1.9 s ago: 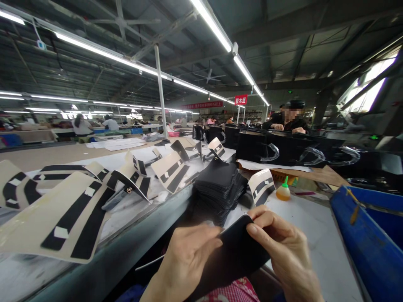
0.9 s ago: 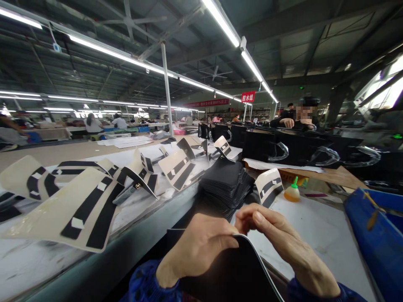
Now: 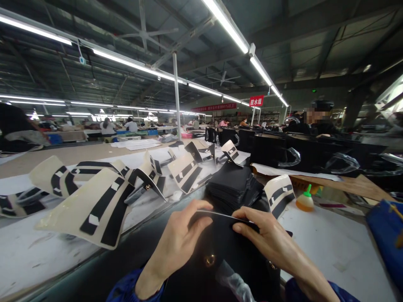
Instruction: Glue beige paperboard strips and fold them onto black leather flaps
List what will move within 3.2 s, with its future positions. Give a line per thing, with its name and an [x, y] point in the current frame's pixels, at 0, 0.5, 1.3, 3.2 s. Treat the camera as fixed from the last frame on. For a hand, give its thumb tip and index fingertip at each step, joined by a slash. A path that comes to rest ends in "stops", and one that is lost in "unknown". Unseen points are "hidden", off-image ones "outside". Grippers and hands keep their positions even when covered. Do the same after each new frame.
black leather flap with wrapped handle: [224, 256] [220, 223] [214, 227] hidden
left hand: [210, 217]/[213, 209] [192, 250]/[201, 221] [206, 226]/[202, 222] [176, 221]/[181, 226]
right hand: [231, 222]/[232, 227] [252, 192]/[252, 200] [240, 202]/[243, 215] [260, 188]/[260, 187]

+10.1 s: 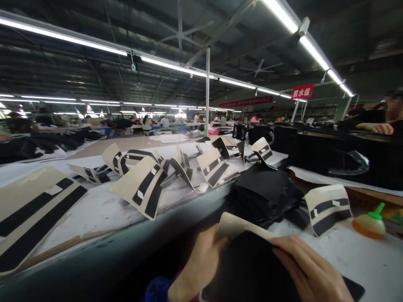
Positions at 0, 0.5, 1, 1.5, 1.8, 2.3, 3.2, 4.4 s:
beige panel with black strips: [238, 226] [237, 220] [238, 221] [236, 221] [234, 223] [235, 227] [236, 234] [240, 252]
black leather piece: [255, 273] [247, 274] [239, 272] [239, 271] [241, 274] [237, 279] [242, 280] [249, 281]
left hand: [233, 231]/[240, 230] [234, 233]/[235, 214] [236, 253]/[239, 222] [232, 240]/[233, 216] [225, 237]/[235, 221] [228, 238]/[234, 239] [217, 238]/[225, 240] [214, 256]/[226, 248]
right hand: [275, 250]/[267, 243] [255, 241]/[243, 232] [253, 229]/[239, 225] [253, 233]/[238, 226] [254, 238]/[237, 226] [245, 244]/[229, 229] [256, 233]/[256, 227] [259, 230]/[250, 231]

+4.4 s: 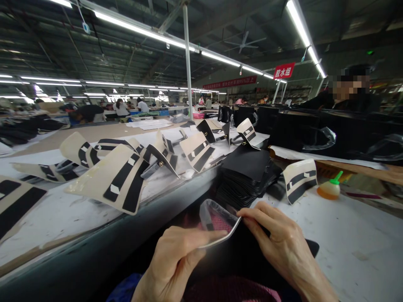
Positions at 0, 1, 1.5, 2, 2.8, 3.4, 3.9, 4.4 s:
beige panel with black strips: [227, 237] [236, 202] [235, 205] [242, 204] [250, 213] [259, 208] [200, 227] [300, 243]
black leather piece: [236, 264] [215, 242] [243, 241] [253, 239] [250, 245] [262, 250] [283, 261] [269, 249]
left hand: [200, 247]/[213, 237] [153, 210]/[159, 213] [203, 215]/[213, 215] [228, 214]/[231, 206] [225, 226]/[236, 228] [247, 214]/[255, 216] [267, 219]/[269, 236] [268, 192]/[264, 210]
right hand: [245, 212]/[236, 213] [283, 222]/[271, 219] unknown

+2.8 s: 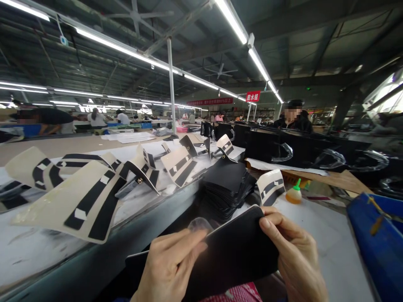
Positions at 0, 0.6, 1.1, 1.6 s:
beige panel with black strips: [224, 224] [230, 218] [177, 245] [258, 244]
black leather piece: [224, 256] [233, 258] [250, 265] [235, 255]
left hand: [201, 240]/[211, 240] [221, 225]/[228, 226] [236, 227]/[240, 244] [233, 202]/[233, 220]
right hand: [259, 217]/[259, 230] [255, 222]/[256, 236] [247, 224]/[251, 229] unknown

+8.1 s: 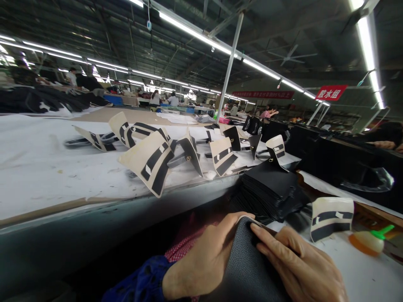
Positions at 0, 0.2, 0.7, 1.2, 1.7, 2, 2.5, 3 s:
beige panel with black strips: [247, 216] [250, 219] [244, 223] [247, 227] [251, 232] [252, 236] [254, 234] [273, 220]
black leather piece: [251, 268] [249, 269] [245, 273] [244, 278] [252, 276] [252, 279] [254, 273] [246, 250]
left hand: [246, 235]/[255, 216] [248, 239]/[257, 217] [241, 230]/[254, 230] [246, 243]/[250, 240] [233, 229]/[249, 231] [232, 237]/[245, 233] [232, 235]/[245, 233] [209, 207]/[213, 208]
right hand: [265, 241]/[249, 223] [266, 243]/[250, 224] [262, 248]/[246, 229] [257, 250]/[240, 230] [278, 242]/[278, 229] [274, 238]/[274, 231] [275, 230]/[275, 224] [324, 258]/[329, 267]

